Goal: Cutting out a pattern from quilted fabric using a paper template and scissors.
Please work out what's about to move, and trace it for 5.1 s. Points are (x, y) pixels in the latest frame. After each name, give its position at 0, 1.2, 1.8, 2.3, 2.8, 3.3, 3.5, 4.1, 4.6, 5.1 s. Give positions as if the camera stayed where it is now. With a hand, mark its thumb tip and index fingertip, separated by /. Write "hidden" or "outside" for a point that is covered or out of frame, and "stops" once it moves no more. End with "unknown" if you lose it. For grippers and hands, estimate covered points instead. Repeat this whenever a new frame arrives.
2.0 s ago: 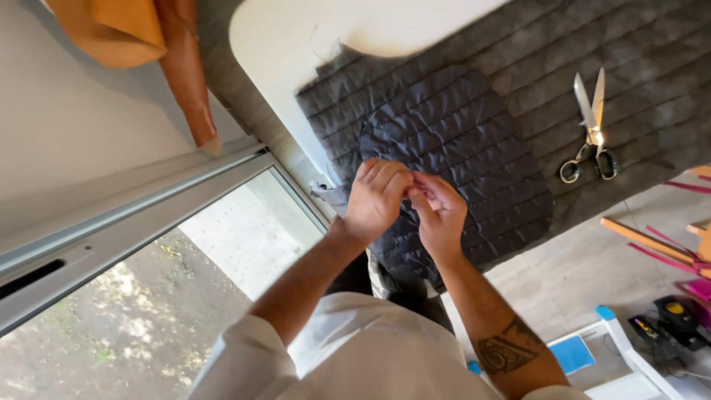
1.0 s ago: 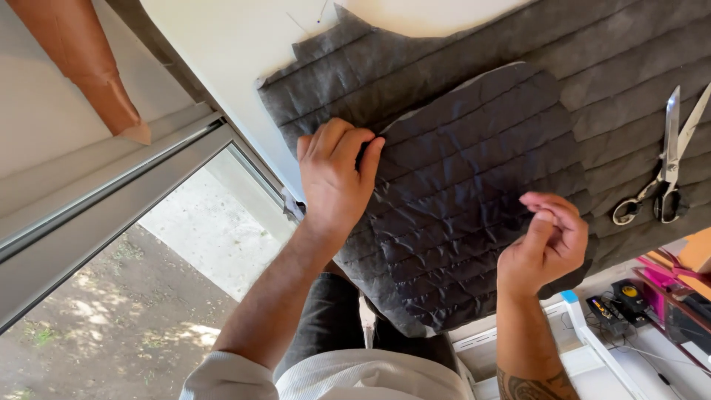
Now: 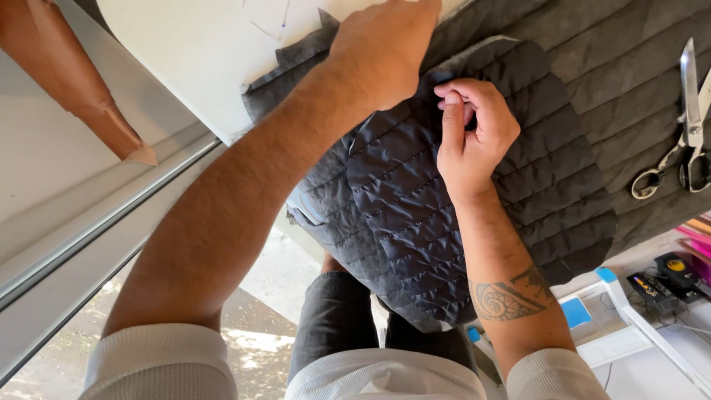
left hand: (393, 67)/(415, 42) (402, 68)/(432, 52) (408, 71)/(443, 39) (260, 31)/(278, 36) (315, 82)/(318, 90) (532, 341)/(525, 332) (594, 371)/(591, 370) (457, 336)/(436, 327) (455, 318)/(433, 320) (524, 297)/(499, 279)
right hand: (460, 89)/(444, 92) (460, 79)/(454, 77) (471, 81)/(459, 76) (475, 82)/(463, 78) (622, 141)/(599, 125) (523, 316)/(515, 306) (577, 340)/(570, 341) (623, 304)/(623, 304) (633, 279)/(629, 276) (612, 295)/(611, 302)

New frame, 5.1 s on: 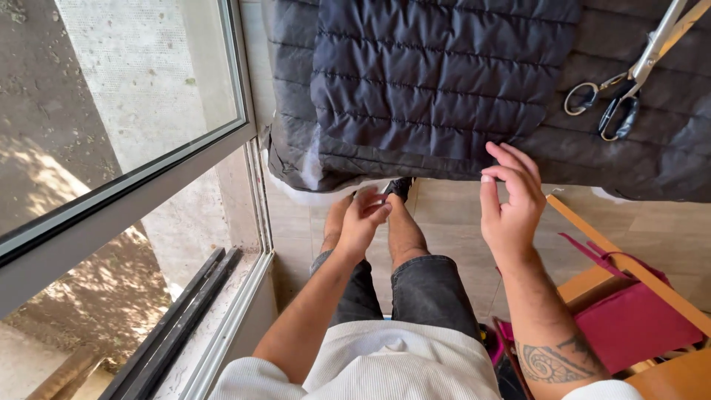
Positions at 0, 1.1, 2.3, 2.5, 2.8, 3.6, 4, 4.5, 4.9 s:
large metal scissors: (637, 73) (637, 73) (637, 73) (637, 73) (637, 73) (637, 62) (626, 83) (547, 213) (422, 307)
large gray quilted fabric sheet: (589, 72) (577, 98) (581, 103) (584, 104) (584, 109) (594, 55) (588, 39) (585, 91) (569, 128)
small sewing pin: hidden (444, 142) (445, 144) (446, 146) (446, 146) (428, 147) stops
left hand: (391, 206)/(378, 190) (400, 185)/(396, 174) (438, 142)/(425, 145) (434, 136)/(425, 149) (436, 135)/(428, 154) (350, 220)/(345, 217) (269, 137)/(242, 142) (359, 201)/(395, 190) (390, 239)/(383, 199)
right hand: (489, 170)/(484, 175) (449, 129)/(445, 134) (445, 135)/(447, 135) (453, 137)/(451, 139) (454, 136)/(450, 139) (581, 101)/(626, 84) (572, 104)/(624, 91) (524, 248)/(524, 217) (422, 354)/(405, 307)

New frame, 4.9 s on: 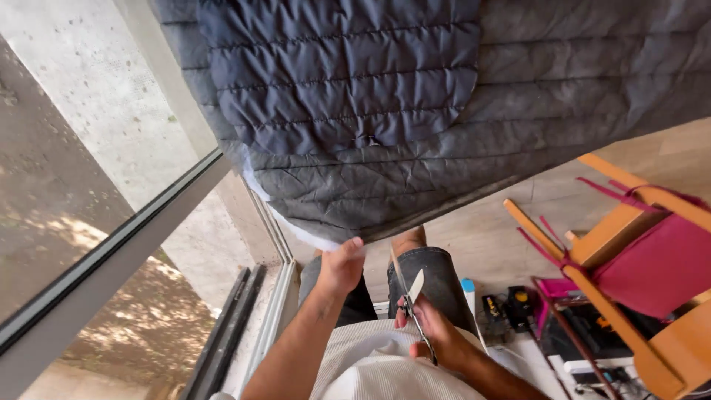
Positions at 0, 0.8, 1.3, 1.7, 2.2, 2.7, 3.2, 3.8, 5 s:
large metal scissors: (408, 302) (420, 240) (426, 220) (433, 199) (448, 173) (460, 155) (477, 134) (489, 107) (499, 63)
large gray quilted fabric sheet: (517, 78) (510, 101) (513, 96) (517, 83) (520, 71) (530, 58) (528, 52) (531, 26) outside
navy quilted rounded pattern piece: (339, 50) (339, 55) (340, 56) (339, 51) (334, 49) (333, 40) (326, 42) (318, 34) outside
left hand: (360, 239)/(347, 199) (383, 234)/(361, 202) (378, 232)/(360, 203) (376, 232)/(360, 204) (378, 233)/(357, 203) (374, 232)/(357, 206) (369, 225)/(352, 201) (360, 225)/(347, 209) outside
right hand: (414, 352)/(399, 303) (391, 260)/(392, 270) (397, 237)/(401, 244) (400, 220)/(407, 226) (425, 195)/(428, 196) (438, 182)/(442, 183) (458, 171)/(458, 165) (470, 146)/(472, 144) (481, 114)/(479, 110)

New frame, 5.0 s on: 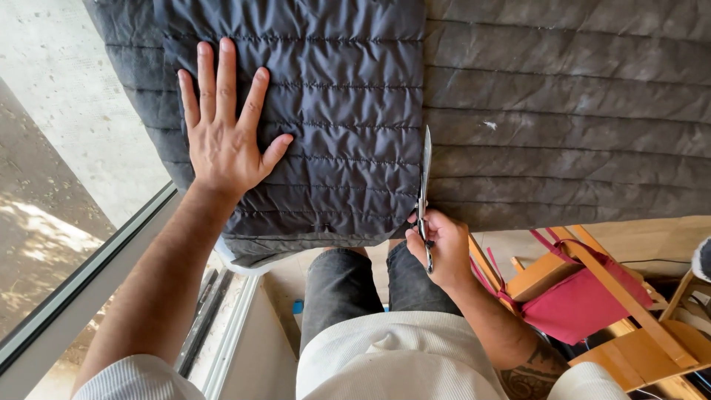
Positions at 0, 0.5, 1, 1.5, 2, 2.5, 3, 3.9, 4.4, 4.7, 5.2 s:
large metal scissors: (422, 203) (425, 181) (428, 155) (430, 135) (432, 109) (438, 73) (448, 43) outside outside outside outside
left hand: (293, 138)/(264, 69) (295, 137)/(265, 67) (294, 138)/(267, 68) (293, 135)/(267, 66) (299, 132)/(270, 65) (296, 133)/(269, 65) (290, 134)/(267, 65) (286, 134)/(266, 70) (276, 130)/(258, 68) stops
right hand: (410, 230)/(409, 225) (413, 213)/(420, 220) (414, 188)/(422, 198) (418, 170)/(425, 184) (416, 149)/(426, 158) (424, 119)/(428, 118) (439, 93)/(450, 92) (470, 35)/(500, 23) outside outside outside

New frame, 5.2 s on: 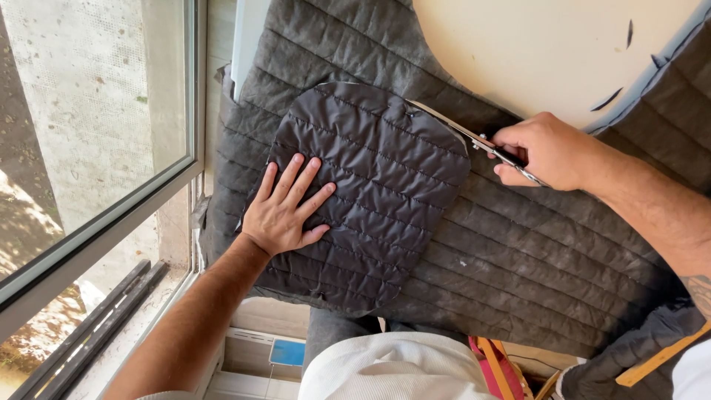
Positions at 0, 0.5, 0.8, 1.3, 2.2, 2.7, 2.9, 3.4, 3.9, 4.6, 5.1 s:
large metal scissors: (484, 144) (464, 131) (459, 123) (443, 103) (415, 72) (376, 67) (377, 61) (347, 66) (566, 30) (450, 397) (458, 342)
left hand: (332, 228)/(335, 183) (329, 227)/(338, 184) (328, 227)/(336, 186) (328, 231)/(330, 184) (321, 232)/(325, 189) (320, 230)/(324, 188) (318, 230)/(324, 189) (318, 230)/(323, 187) (318, 232)/(324, 192) (320, 244)/(320, 222) (361, 326)/(363, 309)
right hand: (497, 170)/(522, 167) (486, 157)/(492, 152) (483, 147)/(496, 142) (478, 122)/(490, 119) (453, 84)/(457, 80) (415, 70)/(412, 68) (421, 60)/(424, 54) (391, 42)/(396, 44) (590, 75)/(574, 51) outside (477, 373)/(470, 346)

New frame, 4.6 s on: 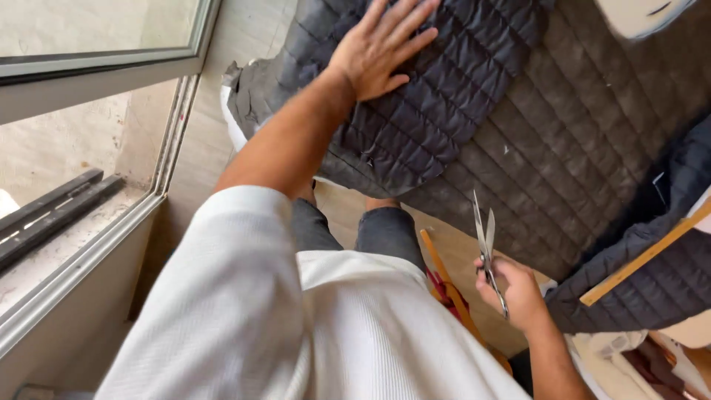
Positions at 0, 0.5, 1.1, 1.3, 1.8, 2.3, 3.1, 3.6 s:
large metal scissors: (487, 261) (492, 223) (484, 175) (465, 176) (454, 175) (456, 180) (435, 190) (429, 189)
large gray quilted fabric sheet: (539, 117) (539, 117) (561, 95) (566, 90) (563, 90) (561, 86) (554, 90) (553, 93)
left hand: (410, 77)/(443, 26) (400, 204)/(396, 195) (418, 180)/(398, 181) (417, 179)/(399, 183) (417, 183)/(401, 189) (417, 179)/(401, 185) (405, 185)/(388, 189) (408, 188)/(390, 192)
right hand: (479, 278)/(476, 270) (507, 248)/(500, 229) (508, 191)/(501, 178) (491, 191)/(487, 178) (479, 188)/(479, 175) (475, 197)/(475, 185) (447, 212)/(447, 204) (436, 209)/(437, 201)

